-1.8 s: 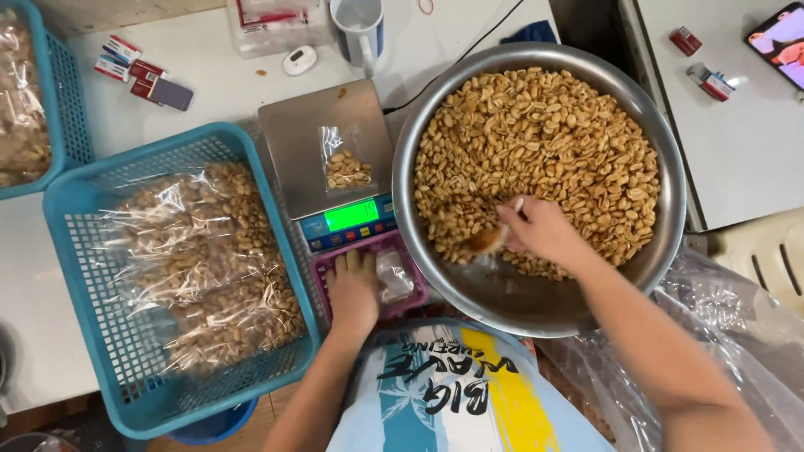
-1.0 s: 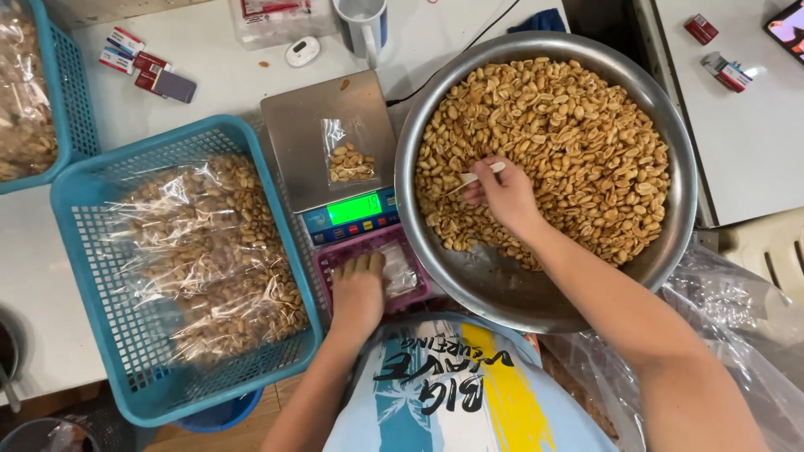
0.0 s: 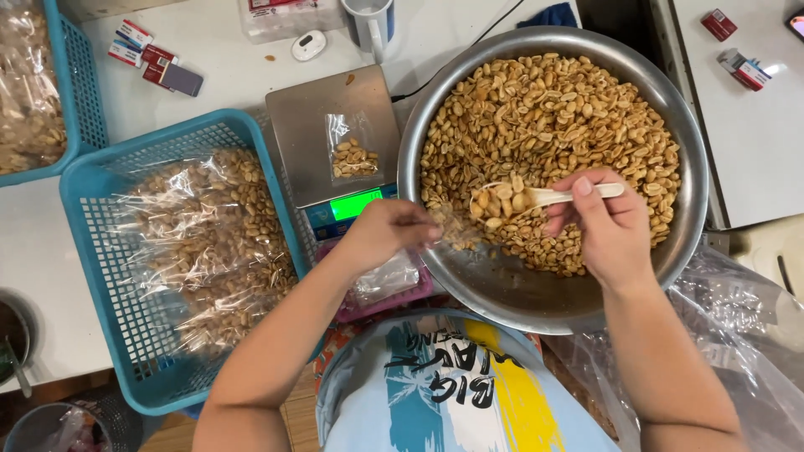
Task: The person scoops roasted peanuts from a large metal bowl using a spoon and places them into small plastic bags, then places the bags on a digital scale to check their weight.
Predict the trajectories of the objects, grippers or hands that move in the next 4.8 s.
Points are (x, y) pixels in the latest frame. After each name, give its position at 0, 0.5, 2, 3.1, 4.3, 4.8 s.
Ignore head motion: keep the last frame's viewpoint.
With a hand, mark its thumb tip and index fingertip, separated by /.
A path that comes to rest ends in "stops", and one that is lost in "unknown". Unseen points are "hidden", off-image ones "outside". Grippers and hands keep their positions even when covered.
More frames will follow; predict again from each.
white plastic spoon: (538, 197) (538, 207) (513, 202) (491, 187) (550, 190) (477, 193)
small clear plastic bag: (353, 152) (353, 152) (151, 310) (166, 305) stops
small clear plastic bag: (452, 229) (499, 215) (350, 152) stops
small clear plastic bag: hidden hidden hidden hidden (487, 209) (447, 175)
left hand: (438, 234)/(435, 228) (514, 244)/(512, 196) (163, 310)/(142, 310) (379, 275)/(384, 266) (480, 212)/(482, 201) (429, 174)/(426, 180)
right hand: (582, 179)/(558, 185) (549, 235)/(540, 223) (522, 200)/(529, 204) (515, 172)/(500, 178) (565, 189)/(555, 189) (488, 180)/(480, 185)

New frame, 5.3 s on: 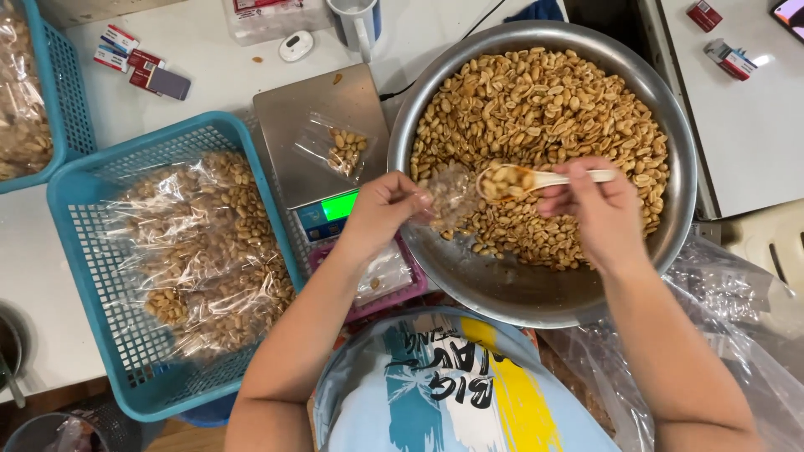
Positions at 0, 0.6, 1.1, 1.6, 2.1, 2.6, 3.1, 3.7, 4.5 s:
white plastic spoon: (538, 180) (539, 188) (488, 202) (470, 215) (465, 227) (529, 180) (519, 183) (483, 203) (541, 214)
small clear plastic bag: (342, 147) (342, 147) (342, 147) (328, 125) (365, 169) (436, 225) (309, 285) (171, 351) (197, 351)
small clear plastic bag: (450, 197) (482, 202) (333, 156) (334, 177) stops
left hand: (429, 199)/(422, 197) (504, 231)/(495, 195) (334, 135)/(323, 142) (298, 122)/(303, 121) (382, 193)/(348, 146) (434, 252)/(438, 193) (330, 244)/(326, 241) (189, 346)/(152, 345) (434, 263)/(429, 245)
right hand: (575, 167)/(557, 169) (555, 222)/(546, 222) (499, 200)/(494, 196) (470, 209)/(470, 205) (470, 220)/(468, 220) (563, 185)/(548, 180) (544, 204)/(539, 201) (504, 205)/(504, 198) (551, 223)/(546, 216)

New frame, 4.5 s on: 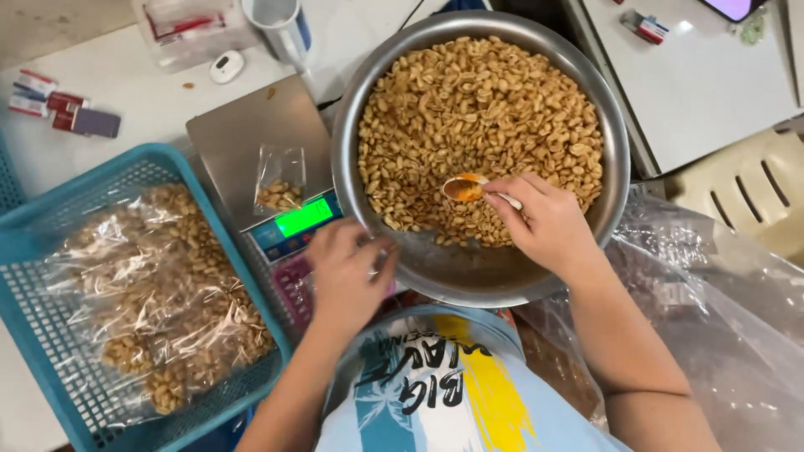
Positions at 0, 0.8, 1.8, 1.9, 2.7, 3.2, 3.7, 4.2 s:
white plastic spoon: (481, 190) hidden (427, 196) (420, 176) (471, 183) (445, 200) (520, 136) (426, 203)
small clear plastic bag: (280, 188) (280, 188) (280, 188) (280, 188) (280, 188) (280, 188) (280, 188) (247, 147)
small clear plastic bag: hidden hidden hidden hidden (393, 228) (420, 211) (348, 176) (296, 178)
right hand: (492, 197)/(487, 191) (534, 200)/(542, 204) (431, 175)/(432, 193) (423, 165)/(419, 177) (503, 155)/(487, 165) (460, 223)/(452, 216) (539, 170)/(527, 165) (429, 194)/(427, 197)

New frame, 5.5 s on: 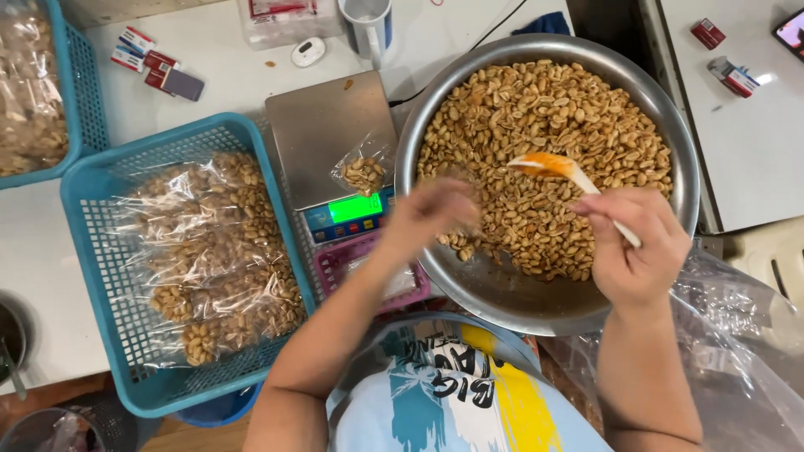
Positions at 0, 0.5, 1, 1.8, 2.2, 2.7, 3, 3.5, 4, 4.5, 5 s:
white plastic spoon: (574, 175) (503, 215) (499, 221) (470, 227) (512, 216) (554, 197) (533, 192) (499, 204) (481, 212) (491, 221) (470, 199)
small clear plastic bag: (457, 201) (365, 173) (365, 173) (365, 173) (365, 173) (365, 173) (267, 195) (143, 223) (174, 309) (189, 298) (189, 298)
small clear plastic bag: (361, 169) (341, 121) (354, 158) (353, 199) (429, 218) (474, 232) (360, 167) (349, 172) stops
left hand: (466, 211)/(469, 193) (344, 139)/(336, 118) (334, 163)/(321, 146) (371, 219)/(345, 177) (439, 252)/(421, 186) (494, 254)/(488, 204) (361, 144)/(365, 165) (162, 213)/(150, 210) (186, 320)/(168, 315) (314, 271)/(314, 264) (366, 260)/(367, 253)
right hand: (592, 208)/(583, 205) (507, 216)/(505, 213) (500, 218)/(500, 213) (488, 213)/(479, 215) (543, 199)/(532, 203) (564, 224)/(560, 216) (554, 210)/(546, 203) (519, 208)/(514, 207) (503, 215)/(500, 209) (496, 212)/(510, 223) (473, 179)/(474, 196)

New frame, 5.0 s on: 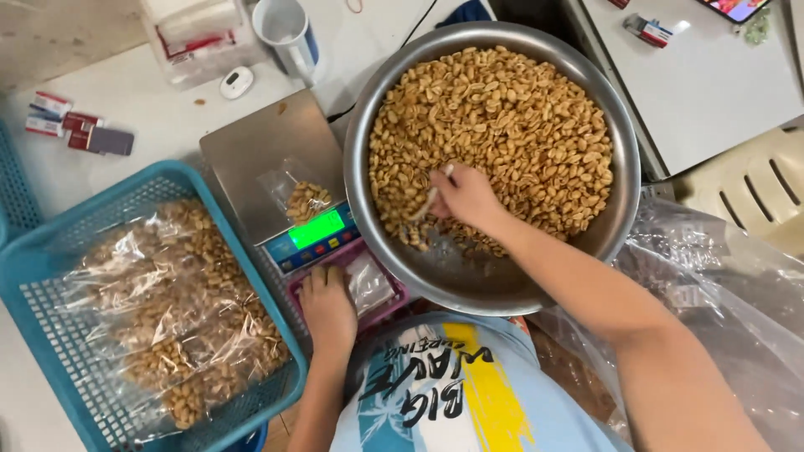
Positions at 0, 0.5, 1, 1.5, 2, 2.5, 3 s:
white plastic spoon: (430, 197) (453, 189) (498, 180) (521, 157) (441, 199) (427, 214) (436, 206)
small clear plastic bag: (303, 197) (303, 197) (303, 197) (303, 197) (202, 181) (191, 397) (178, 388)
small clear plastic bag: hidden (306, 261) (419, 219) (420, 206) (296, 197) stops
left hand: (341, 279)/(340, 272) (312, 270)/(309, 266) (399, 226)/(397, 224) (415, 204)/(423, 194) (196, 212)/(203, 189) (194, 407)/(171, 410) (325, 301)/(323, 289)
right hand: (428, 177)/(433, 193) (471, 166)/(460, 176) (534, 157)/(514, 165) (551, 189)/(533, 191) (461, 201)/(453, 198) (446, 212)/(444, 205) (437, 196)/(446, 197)

